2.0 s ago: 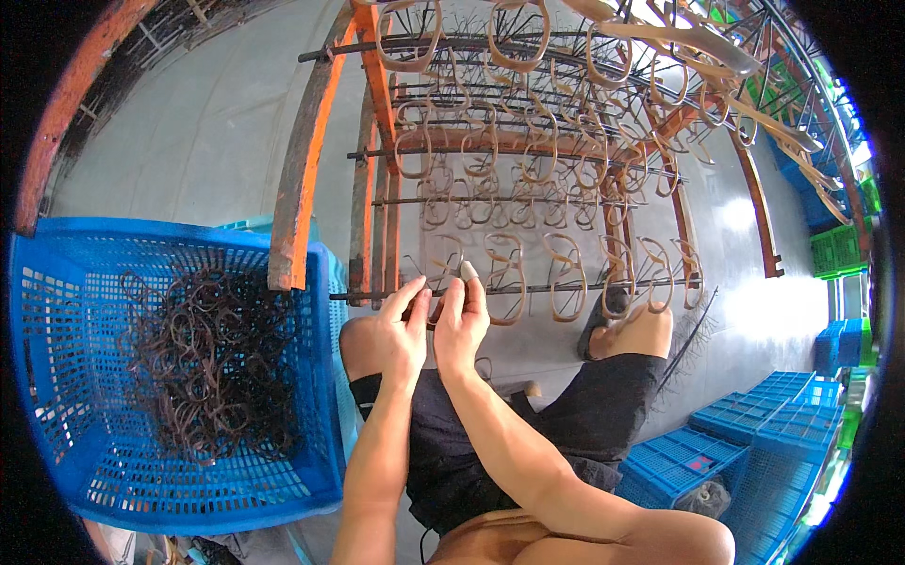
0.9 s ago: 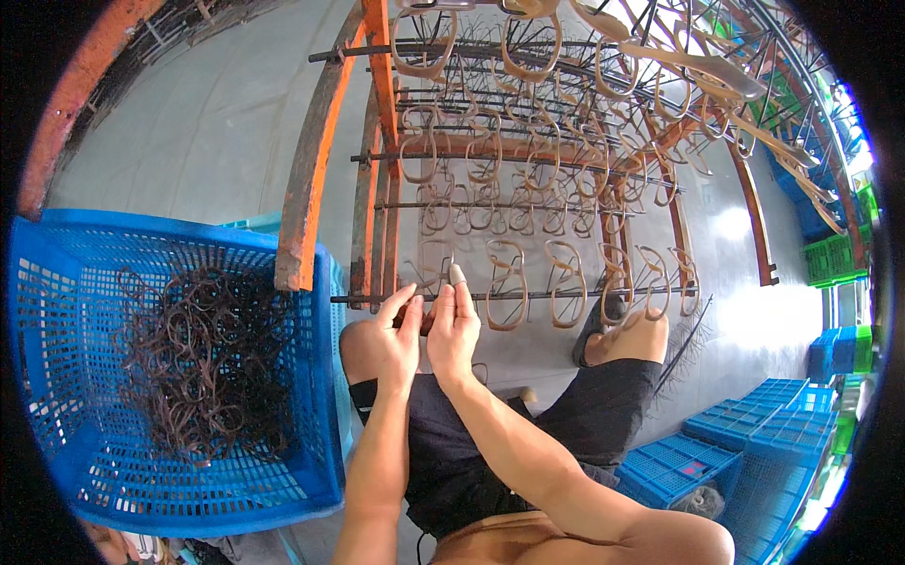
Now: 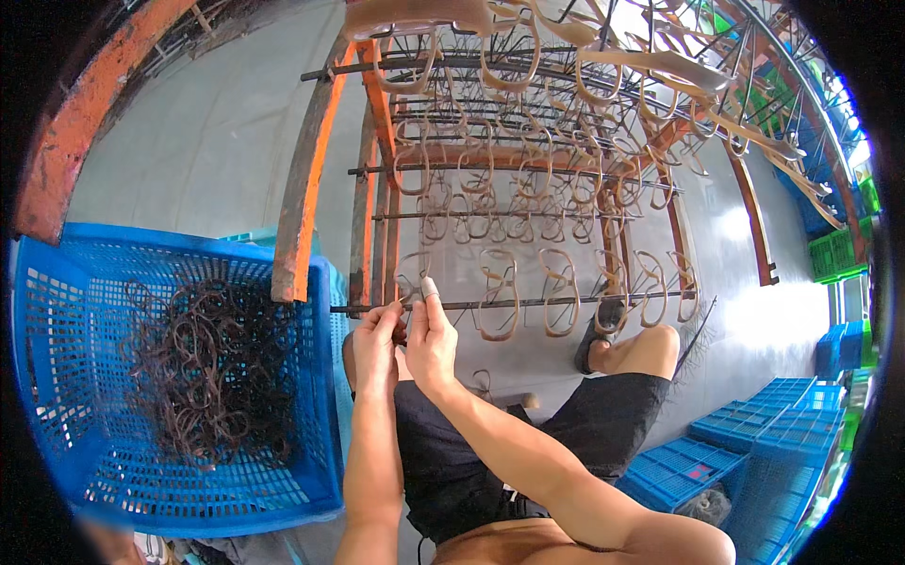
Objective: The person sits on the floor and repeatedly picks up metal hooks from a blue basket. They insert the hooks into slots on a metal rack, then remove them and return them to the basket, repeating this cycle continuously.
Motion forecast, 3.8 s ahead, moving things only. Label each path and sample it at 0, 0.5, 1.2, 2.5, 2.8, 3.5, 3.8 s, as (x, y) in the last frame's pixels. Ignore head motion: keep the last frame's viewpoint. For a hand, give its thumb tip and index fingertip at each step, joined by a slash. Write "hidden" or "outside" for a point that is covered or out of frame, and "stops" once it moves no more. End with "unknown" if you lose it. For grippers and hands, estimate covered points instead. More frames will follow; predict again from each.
brown eyeglass frame: (416, 292) (441, 310) hidden hidden hidden hidden hidden
brown eyeglass frame: hidden hidden hidden (246, 364) (390, 389) (704, 319) (660, 293)
brown eyeglass frame: hidden hidden hidden (268, 396) (426, 451) (597, 420) (584, 399)
left hand: (394, 304)/(399, 312) (421, 321)/(415, 325) (288, 320)/(285, 321) (230, 399)/(250, 395) (339, 429)/(374, 426) (595, 433)/(600, 411) (571, 423)/(574, 408)
right hand: (418, 304)/(428, 278) (446, 317)/(454, 301) (459, 386)/(468, 384) (502, 318)/(502, 300) (502, 416)/(493, 391) (714, 335)/(705, 323) (688, 303)/(684, 294)

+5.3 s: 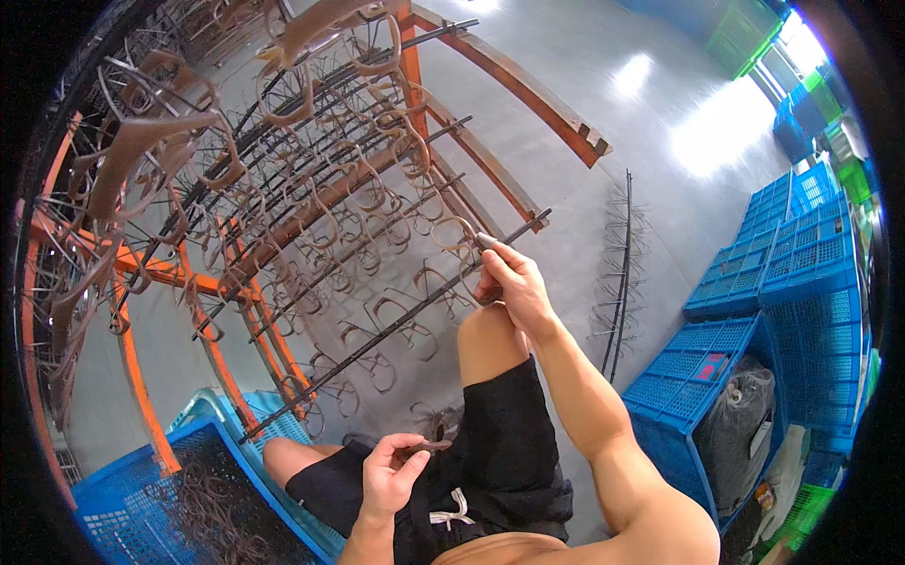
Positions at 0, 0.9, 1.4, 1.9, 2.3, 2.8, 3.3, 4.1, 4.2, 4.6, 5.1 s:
brown eyeglass frame: (461, 257) (482, 255) stops
brown eyeglass frame: (430, 438) (414, 436) (402, 394) (444, 289) (447, 281) (441, 280) (439, 279) (445, 277) stops
brown eyeglass frame: hidden hidden hidden hidden hidden hidden hidden (234, 496) (234, 494) (343, 491) (408, 326)
left hand: (425, 456)/(418, 441) (378, 441)/(373, 434) (300, 433)/(302, 428) (267, 474)/(255, 470) (264, 498)/(264, 499) (263, 507)/(254, 507) (261, 498)/(253, 493) (235, 494)/(236, 495) (243, 501)/(244, 499) (381, 492)/(374, 475) (278, 490)/(278, 491)
right hand: (488, 253)/(476, 243) (508, 268)/(516, 242) (414, 399)/(411, 374) (463, 301)/(465, 285) (468, 279)/(464, 270) (456, 279)/(450, 269) (453, 274)/(444, 268) (449, 274)/(442, 279) (447, 282)/(441, 283) (375, 472)/(347, 452) (445, 318)/(435, 314)

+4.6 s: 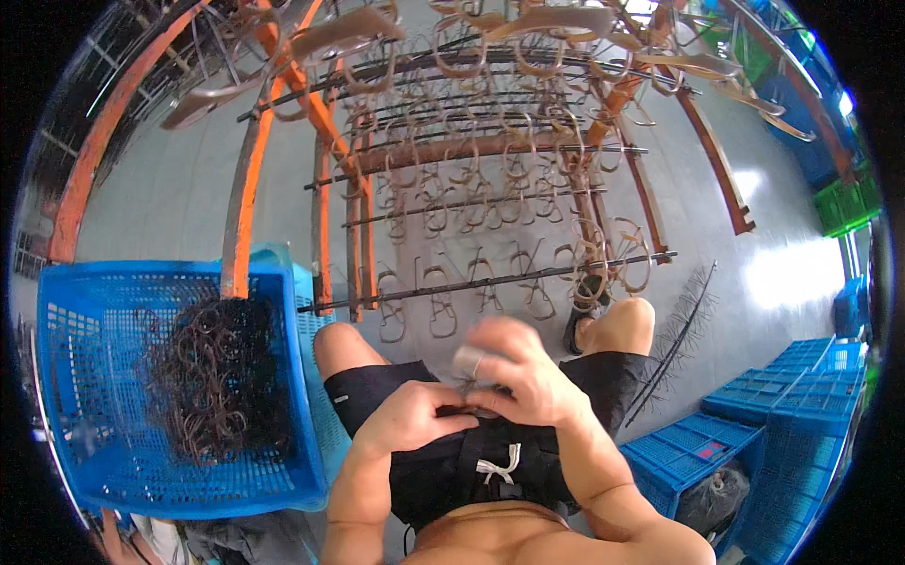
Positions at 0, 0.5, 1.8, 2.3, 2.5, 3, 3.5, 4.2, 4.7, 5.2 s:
brown eyeglass frame: (464, 395) (582, 277) (524, 264) (537, 269) stops
brown eyeglass frame: hidden hidden (270, 388) (444, 381) (416, 412) (466, 287) (489, 271) (484, 268) (463, 270) (472, 271)
brown eyeglass frame: hidden hidden hidden hidden hidden hidden hidden (253, 347) (267, 343) (348, 358)
brown eyeglass frame: hidden hidden hidden hidden hidden hidden hidden (251, 379) (245, 378) (312, 385)
left hand: (470, 415)/(469, 397) (276, 376)/(273, 377) (265, 379)/(265, 377) (419, 416)/(418, 388) (414, 421)/(414, 393) (281, 351)/(274, 350) (227, 349)/(220, 355) (218, 357)/(232, 370) (214, 373)/(240, 372) (284, 375)/(300, 370)
right hand: (488, 391)/(482, 358) (603, 287)/(593, 281) (533, 266)/(539, 252) (483, 339)/(503, 298) (423, 416)/(417, 378) (490, 311)/(486, 297) (510, 283)/(508, 271) (506, 273)/(500, 263) (475, 276)/(485, 260) (482, 271)/(489, 258)

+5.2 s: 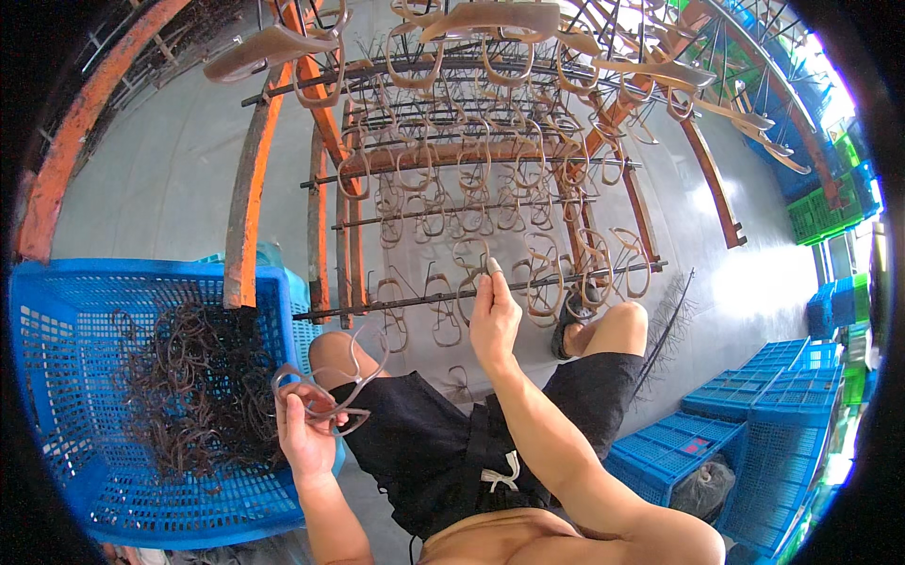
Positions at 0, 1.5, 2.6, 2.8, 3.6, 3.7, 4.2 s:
brown eyeglass frame: (353, 374) (418, 286) (410, 288) (409, 287) (424, 293) (413, 294) (411, 291)
brown eyeglass frame: (317, 405) (378, 373) (349, 379) (351, 377) (367, 354) stops
left hand: (285, 396)/(302, 389) (398, 393)/(386, 379) (366, 391)/(357, 379) (364, 389)/(357, 377) (379, 372)/(370, 368) stops
right hand: (485, 279)/(491, 266) (437, 301)/(439, 284) (417, 305)/(425, 282) (418, 301)/(425, 275) (434, 303)/(438, 286) (427, 303)/(433, 282) (425, 300)/(432, 278)

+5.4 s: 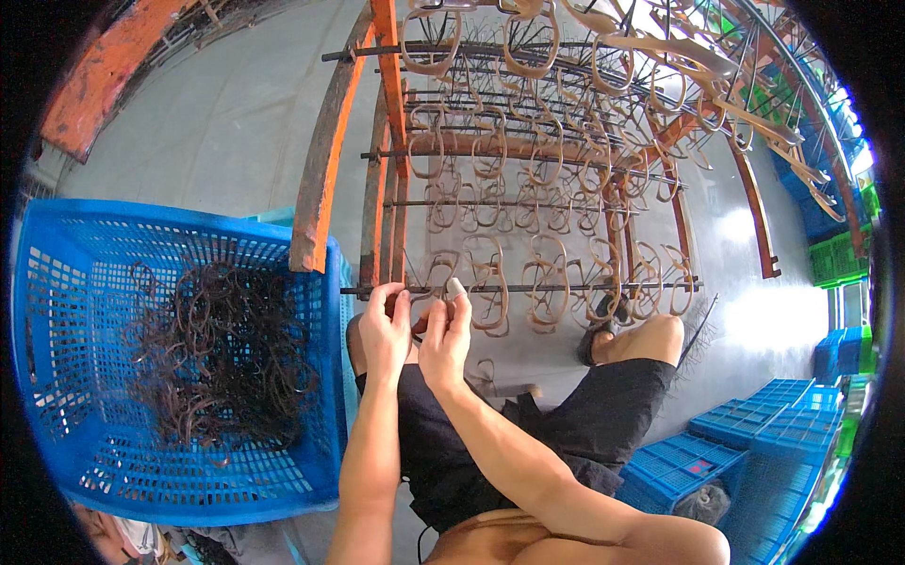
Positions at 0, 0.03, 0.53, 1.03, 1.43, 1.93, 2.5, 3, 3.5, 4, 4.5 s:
black metal rod with wire prongs: (537, 288) (537, 288) (537, 288) (537, 288) (537, 288) (537, 288) (537, 288) (545, 285) (610, 304) (573, 158) (554, 126)
brown eyeglass frame: (440, 288) (440, 288) (442, 282) (428, 282) (413, 282) (413, 282) (417, 283) (400, 283) hidden hidden hidden
left hand: (405, 293)/(398, 286) (405, 292)/(399, 286) (403, 290)/(403, 287) (401, 295)/(407, 290) (389, 292)/(400, 291) (386, 289)/(393, 294) (397, 282)/(406, 287) (376, 289)/(373, 279) (382, 317)/(379, 290) (332, 165)/(326, 156) (247, 163)/(226, 137)
right hand: (438, 304)/(452, 282) (437, 304)/(451, 282) (448, 290)/(452, 277) (435, 291)/(447, 270) (407, 291)/(423, 267) (411, 289)/(426, 262) (426, 324)/(437, 293) (685, 298)/(694, 275) (761, 302)/(764, 291) (752, 217)/(753, 214) (780, 283)/(784, 278)

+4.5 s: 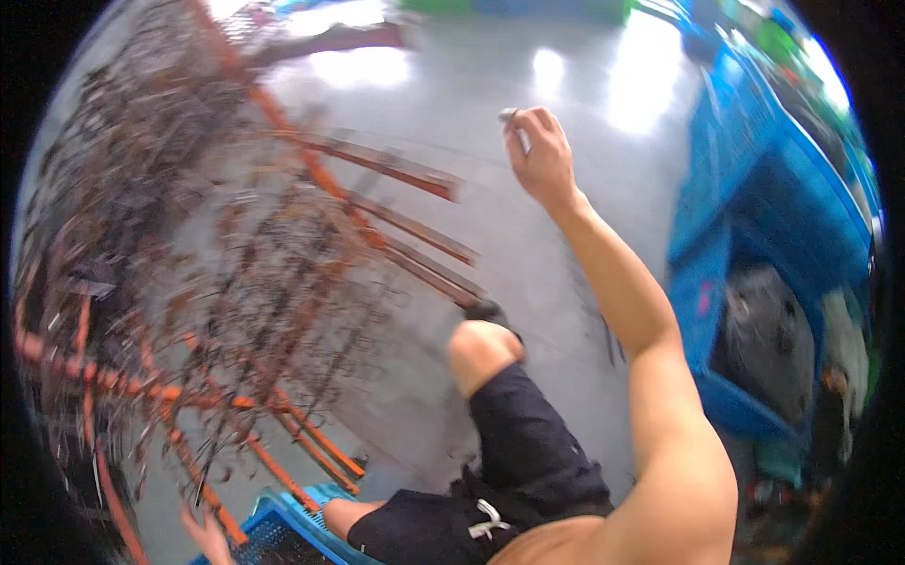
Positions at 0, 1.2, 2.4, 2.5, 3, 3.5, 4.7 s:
black metal rod with wire prongs: hidden (608, 219) (471, 465) (421, 440) (382, 402) (406, 386) (330, 462)
left hand: (201, 506)/(185, 502) (217, 533)/(214, 529) (319, 483)/(338, 481) (304, 489)/(315, 486) (325, 478)/(331, 476) outside (393, 560)/(388, 561)
right hand: (513, 139)/(512, 126) (641, 294)/(644, 310) (819, 218)/(822, 194) (726, 166)/(724, 134) (492, 233)/(486, 223) (488, 245)/(481, 241) (340, 489)/(359, 496)

